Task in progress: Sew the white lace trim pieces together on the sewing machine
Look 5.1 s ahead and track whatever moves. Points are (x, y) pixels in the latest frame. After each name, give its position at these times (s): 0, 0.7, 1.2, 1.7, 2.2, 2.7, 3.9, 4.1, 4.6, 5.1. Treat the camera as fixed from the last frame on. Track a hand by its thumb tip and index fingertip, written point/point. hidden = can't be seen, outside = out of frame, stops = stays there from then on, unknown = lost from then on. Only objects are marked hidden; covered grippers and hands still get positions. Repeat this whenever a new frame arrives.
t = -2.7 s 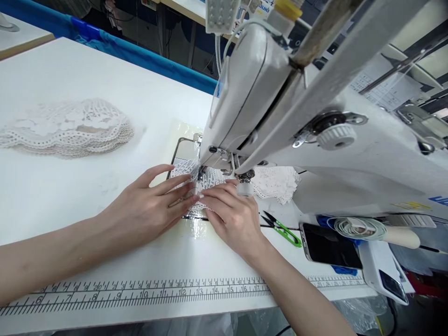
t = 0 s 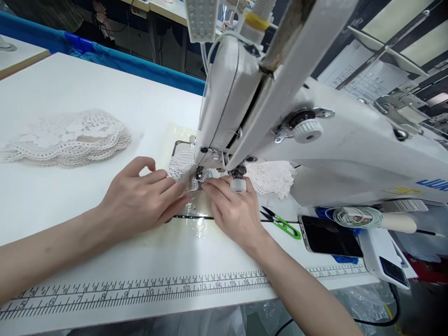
white lace piece: (188, 170) (193, 201) (198, 197) (197, 195) (194, 188) (194, 189) (195, 180) (192, 175) (190, 169) (188, 166)
left hand: (187, 192)/(184, 186) (189, 197)/(195, 190) (198, 207)/(199, 187) (200, 210)/(199, 186) (185, 204)/(192, 201) (181, 206)/(195, 199) (189, 207)/(197, 196) (191, 204)/(195, 190) (192, 204)/(194, 187) (192, 201)/(193, 185)
right hand: (216, 190)/(200, 185) (213, 195)/(201, 194) (214, 192)/(202, 179) (213, 191)/(203, 180) (194, 217)/(194, 198) (204, 205)/(196, 208) (203, 202)/(193, 199) (203, 197)/(195, 194) (201, 195)/(198, 188) (201, 193)/(198, 184)

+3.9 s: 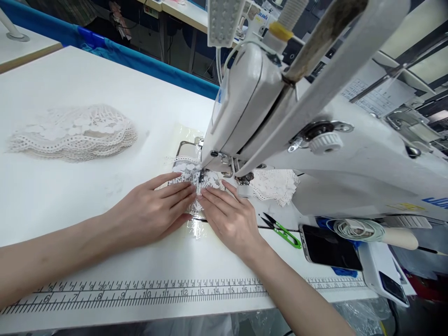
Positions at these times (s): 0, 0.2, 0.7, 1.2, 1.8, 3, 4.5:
white lace piece: (199, 182) (196, 177) (194, 170) (192, 167) (188, 157) (190, 246) (197, 261)
left hand: (192, 209)/(200, 199) (194, 206)/(199, 192) (195, 206)/(197, 189) (195, 203)/(196, 187) (191, 189)/(192, 171) (187, 203)/(184, 211) (189, 221)/(188, 234)
right hand: (206, 204)/(195, 201) (205, 200)/(198, 196) (204, 197)/(201, 190) (204, 196)/(201, 186) (215, 192)/(211, 188) (204, 208)/(198, 204) (200, 233)/(201, 243)

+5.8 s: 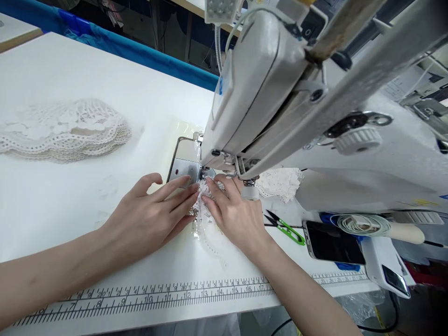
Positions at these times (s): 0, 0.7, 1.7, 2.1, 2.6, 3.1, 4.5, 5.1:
white lace piece: (210, 219) (209, 205) (218, 191) (216, 183) (215, 184) (212, 184) (216, 180) (216, 179)
left hand: (193, 208)/(199, 193) (195, 205)/(200, 190) (196, 195)/(205, 189) (200, 180)/(198, 189) (195, 210)/(202, 200) (196, 211)/(200, 195) (197, 193)/(197, 184) (194, 192)/(199, 185)
right hand: (204, 194)/(208, 180) (208, 189)/(210, 174) (219, 193)/(210, 192) (208, 193)/(205, 187) (209, 202)/(201, 201) (212, 199)/(203, 200) (205, 194)/(204, 185) (206, 192)/(205, 181)

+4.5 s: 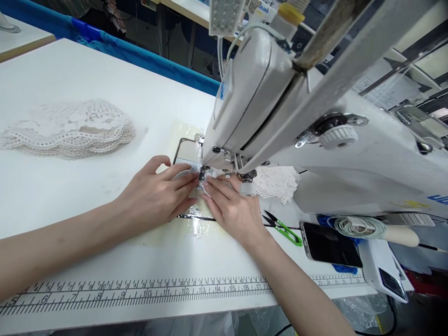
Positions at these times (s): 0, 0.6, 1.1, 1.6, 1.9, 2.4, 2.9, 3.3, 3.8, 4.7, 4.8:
white lace piece: (216, 179) (216, 178) (205, 198) (188, 179) (186, 171) (183, 170) (182, 170) (183, 171) (195, 180) (182, 171) (183, 170)
left hand: (197, 191)/(197, 183) (194, 190)/(199, 184) (191, 195)/(185, 194) (188, 190)/(192, 167) (195, 200)/(200, 186) (195, 207)/(199, 191) (190, 203)/(194, 193) (190, 196)/(197, 189) (201, 183)/(197, 184) (182, 199)/(196, 194) (183, 198)/(198, 193)
right hand: (205, 193)/(204, 184) (206, 191)/(205, 180) (228, 186)/(215, 184) (223, 200)/(199, 193) (219, 199)/(201, 197) (221, 199)/(202, 194) (216, 197)/(201, 194) (210, 186)/(201, 188) (205, 182)/(204, 186) (201, 202)/(199, 195) (201, 201)/(198, 194)

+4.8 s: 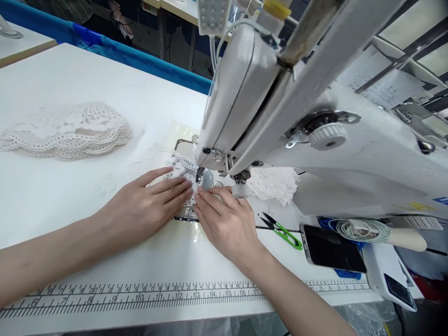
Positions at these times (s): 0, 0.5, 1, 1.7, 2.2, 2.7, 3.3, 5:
white lace piece: (178, 172) (179, 167) (177, 163) (176, 161) (171, 154) (153, 194) outside (68, 125)
left hand: (178, 200)/(194, 195) (183, 196)/(193, 188) (183, 199)/(197, 193) (185, 197)/(197, 187) (184, 188)/(191, 173) (154, 171)/(145, 186) outside/(21, 192) unknown
right hand: (197, 203)/(195, 195) (197, 200)/(196, 192) (199, 197)/(196, 190) (199, 193)/(200, 185) (207, 191)/(208, 184) (172, 222)/(173, 173) outside/(37, 200) (255, 193)/(252, 189)

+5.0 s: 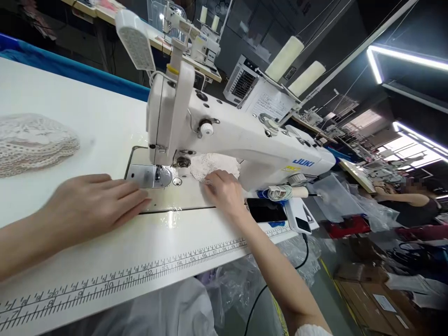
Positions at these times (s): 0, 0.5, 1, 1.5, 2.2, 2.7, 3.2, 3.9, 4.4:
white lace piece: (214, 166) (215, 166) (149, 231) (119, 231) (132, 220) (131, 218) (132, 226) (147, 223) (152, 214)
right hand: (209, 181)/(207, 179) (205, 177)/(201, 181) (159, 268)/(161, 280) (135, 216)/(158, 211) (165, 199)/(154, 199) (162, 203)/(151, 213) (160, 217)/(159, 232) (155, 190)/(154, 195) (174, 187)/(163, 186)

